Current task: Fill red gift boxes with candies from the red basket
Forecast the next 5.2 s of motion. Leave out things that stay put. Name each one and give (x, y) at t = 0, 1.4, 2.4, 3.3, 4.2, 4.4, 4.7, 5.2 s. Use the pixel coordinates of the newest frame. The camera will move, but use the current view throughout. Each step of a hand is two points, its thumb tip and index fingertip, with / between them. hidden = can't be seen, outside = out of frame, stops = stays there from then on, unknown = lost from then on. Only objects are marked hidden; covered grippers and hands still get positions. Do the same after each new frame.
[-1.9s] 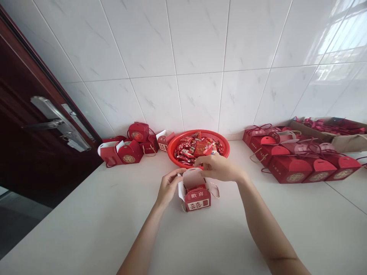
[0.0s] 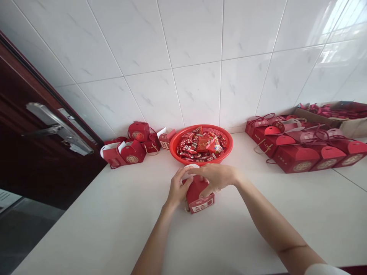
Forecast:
red gift box with white label and gold cord handles: (200, 196) (198, 193) (196, 191) (196, 190) (193, 191) (202, 189) (204, 190) (205, 190)
left hand: (193, 174)/(194, 168) (197, 186)/(198, 179) (192, 181)/(196, 178) (182, 189)/(183, 180) (190, 179)/(186, 162) (196, 181)/(187, 160) (200, 182)/(191, 160) (202, 183)/(192, 160)
right hand: (200, 197)/(191, 181) (203, 191)/(206, 180) (207, 193)/(211, 182) (201, 191)/(198, 181) (196, 172)/(192, 164) (192, 173)/(189, 163) (192, 177)/(189, 165) (196, 173)/(189, 165)

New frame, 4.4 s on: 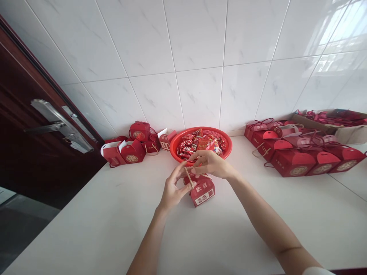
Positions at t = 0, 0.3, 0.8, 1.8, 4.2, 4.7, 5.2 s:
red gift box with white label and gold cord handles: (201, 190) (203, 191) (203, 191) (208, 187) (337, 177) stops
red gift box with round gold emblem: (132, 152) (132, 152) (132, 152) (132, 152) hidden (133, 152) (150, 169)
left hand: (195, 182)/(187, 161) (199, 182)/(191, 161) (201, 184)/(192, 161) (199, 179)/(199, 174) unknown
right hand: (192, 173)/(189, 164) (192, 177)/(189, 166) (196, 174)/(189, 165) (206, 166)/(200, 161) (184, 271)/(192, 269) unknown

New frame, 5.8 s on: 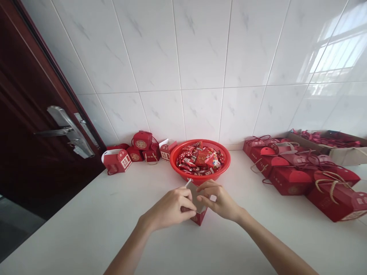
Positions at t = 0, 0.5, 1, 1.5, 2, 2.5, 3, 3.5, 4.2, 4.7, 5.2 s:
left hand: (194, 210)/(194, 220) (193, 218)/(195, 197) (194, 216)/(194, 193) (188, 170)/(191, 170) (190, 178)/(193, 172) (190, 174)/(193, 172) (195, 169)/(198, 160) (196, 162)/(197, 157) (188, 152)/(188, 151) (188, 156)/(188, 147) (196, 157)/(195, 148)
right hand: (197, 197)/(203, 207) (206, 211)/(199, 194) (203, 203)/(202, 192) (199, 173)/(198, 172) (198, 175)/(197, 170) (200, 170)/(199, 169) (201, 166)/(199, 165) (199, 166)/(198, 163) (198, 172)/(199, 170) (197, 164)/(196, 160) (201, 155)/(204, 159)

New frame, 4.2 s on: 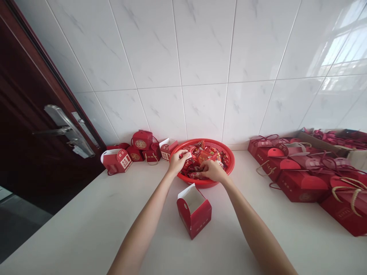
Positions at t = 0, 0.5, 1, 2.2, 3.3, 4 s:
bunch of red wrapped candies: hidden hidden (206, 153) (201, 155) (208, 155) (212, 158)
left hand: (189, 153)/(189, 151) (188, 157)/(189, 147) (197, 159)/(196, 149) (194, 158)/(191, 149) (186, 155)/(189, 150) (194, 161)/(194, 161)
right hand: (200, 174)/(201, 171) (199, 166)/(197, 161) (203, 156)/(206, 161) (199, 158)/(200, 154) (209, 151)/(210, 153) (207, 151)/(207, 151)

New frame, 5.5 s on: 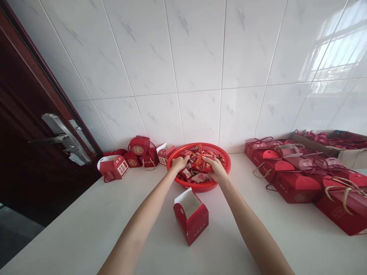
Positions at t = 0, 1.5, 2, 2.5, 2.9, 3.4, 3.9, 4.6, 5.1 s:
bunch of red and white wrapped candies: (186, 159) (185, 168) (187, 187) (188, 203) (189, 217) (189, 217) hidden hidden hidden
bunch of red wrapped candies: (208, 162) (205, 164) (209, 175) (198, 186) (189, 180) (193, 184) (191, 196) (187, 206) (188, 211)
left hand: (189, 158)/(185, 165) (189, 170)/(189, 168) unknown
right hand: (202, 156)/(202, 156) (193, 169)/(198, 168) (199, 184)/(199, 182) (194, 197)/(195, 197) (176, 189)/(180, 182) (185, 190)/(189, 191) (183, 188)/(180, 191) (184, 199)/(179, 201) (193, 198)/(183, 196)

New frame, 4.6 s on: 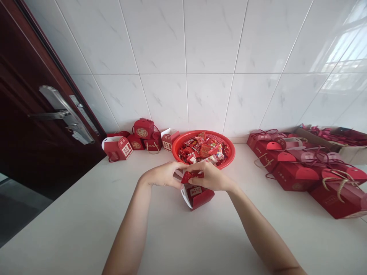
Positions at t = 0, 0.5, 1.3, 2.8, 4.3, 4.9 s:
red gift box with round gold emblem: (197, 194) (198, 194) (190, 196) (203, 190) (219, 193) (238, 192)
left hand: (183, 189)/(198, 173) (184, 189)/(196, 169) (183, 184)/(192, 175) (198, 184)/(199, 181) (214, 197)/(216, 183) (242, 212)/(237, 181)
right hand: (191, 180)/(187, 181) (199, 180)/(189, 177) (200, 190)/(193, 183) unknown

